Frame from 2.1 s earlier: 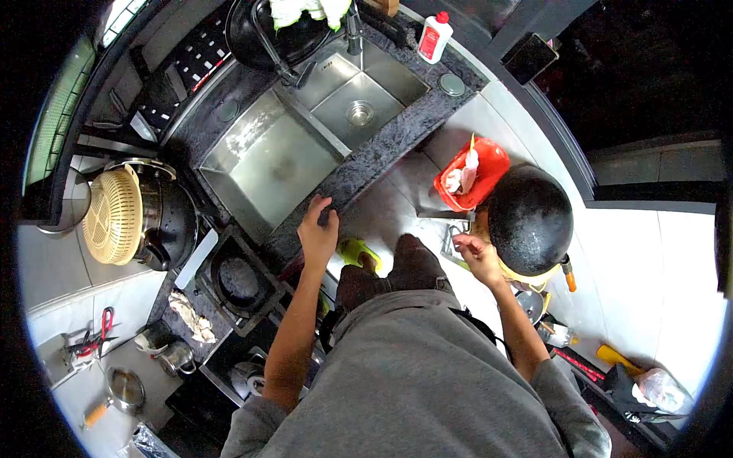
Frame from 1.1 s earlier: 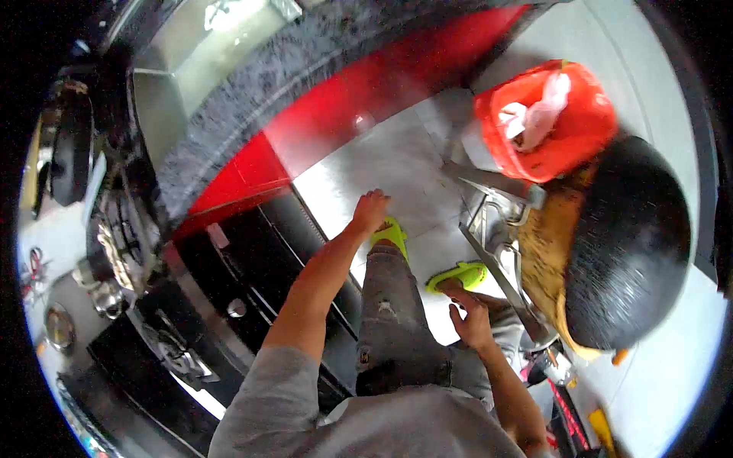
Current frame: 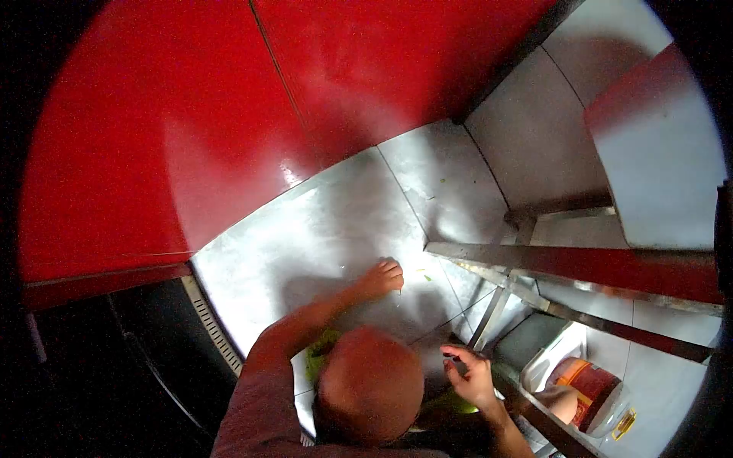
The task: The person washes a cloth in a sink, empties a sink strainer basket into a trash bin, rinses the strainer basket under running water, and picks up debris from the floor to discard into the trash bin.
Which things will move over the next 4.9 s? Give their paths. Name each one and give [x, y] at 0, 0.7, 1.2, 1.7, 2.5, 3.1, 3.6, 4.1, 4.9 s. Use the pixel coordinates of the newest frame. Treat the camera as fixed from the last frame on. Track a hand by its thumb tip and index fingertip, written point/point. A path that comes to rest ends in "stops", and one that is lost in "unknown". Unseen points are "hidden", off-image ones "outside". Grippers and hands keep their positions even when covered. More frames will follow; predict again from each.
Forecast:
small food scraps: [400, 287] [415, 238] [433, 193] [444, 173] [468, 175] [467, 183] hidden hidden hidden
left hand: [398, 287]/[398, 283] [412, 246]/[418, 238] [428, 201]/[435, 195] [441, 179]/[446, 168] [460, 182]/[467, 173] [460, 189]/[460, 184] unknown
right hand: [449, 363]/[446, 348] [438, 366]/[436, 349] [442, 365]/[441, 346] [446, 363]/[447, 345] [451, 364]/[452, 347] [446, 372]/[449, 353] [431, 378]/[430, 360] [453, 380]/[450, 361] [434, 376]/[432, 358]

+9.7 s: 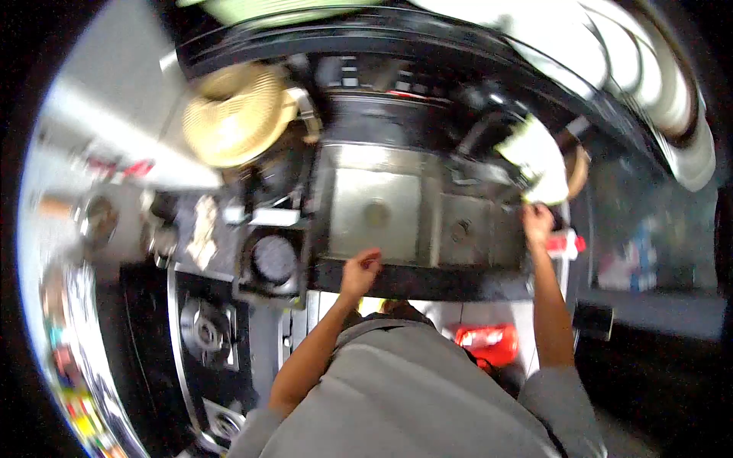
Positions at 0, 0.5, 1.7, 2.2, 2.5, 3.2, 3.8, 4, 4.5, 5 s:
curved metal faucet spout: [498, 120] [493, 185] [458, 195] [458, 195] [458, 195] [437, 189] [440, 194] stops
white cloth with green trim: [536, 158] [505, 164] [474, 153] stops
metal faucet lever: hidden hidden [487, 190] [483, 185] [481, 185] [470, 186] hidden hidden hidden hidden
left hand: [378, 261]/[379, 253] [389, 261]/[388, 253] [372, 273]/[372, 269] [393, 265]/[395, 263] [423, 247]/[423, 236] [420, 207]/[415, 193] [434, 218]/[429, 197] [441, 223]/[440, 206] [423, 208]/[420, 208] [414, 209]/[413, 211]
right hand: [526, 203]/[527, 210] [473, 215]/[476, 212] [471, 212]/[485, 186] [471, 207]/[482, 177] [469, 209]/[483, 178] [461, 213]/[476, 187] [426, 197]/[408, 194] [443, 198]/[414, 193] [432, 213]/[412, 203] [412, 209]/[413, 208]

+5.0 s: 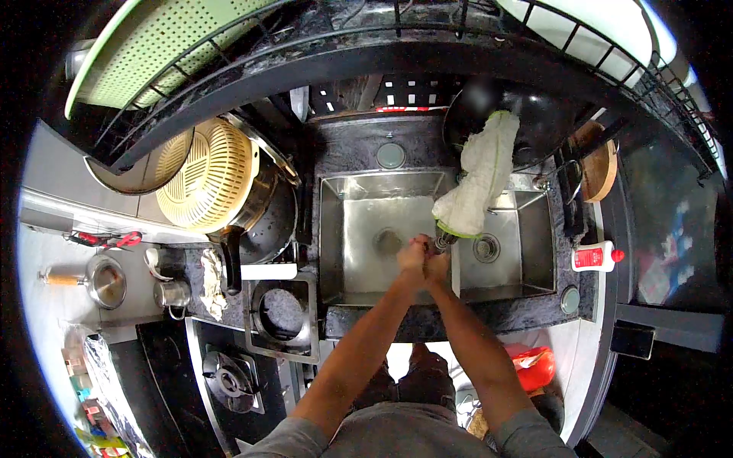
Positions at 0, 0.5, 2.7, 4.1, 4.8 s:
left hand: [424, 242]/[424, 243] [414, 256]/[425, 253] [391, 314]/[380, 286] [370, 361]/[357, 331] [314, 350]/[354, 323]
right hand: [422, 243]/[423, 241] [465, 243]/[479, 229] [473, 382]/[454, 362] [448, 336]/[438, 317] [421, 343]/[407, 326]

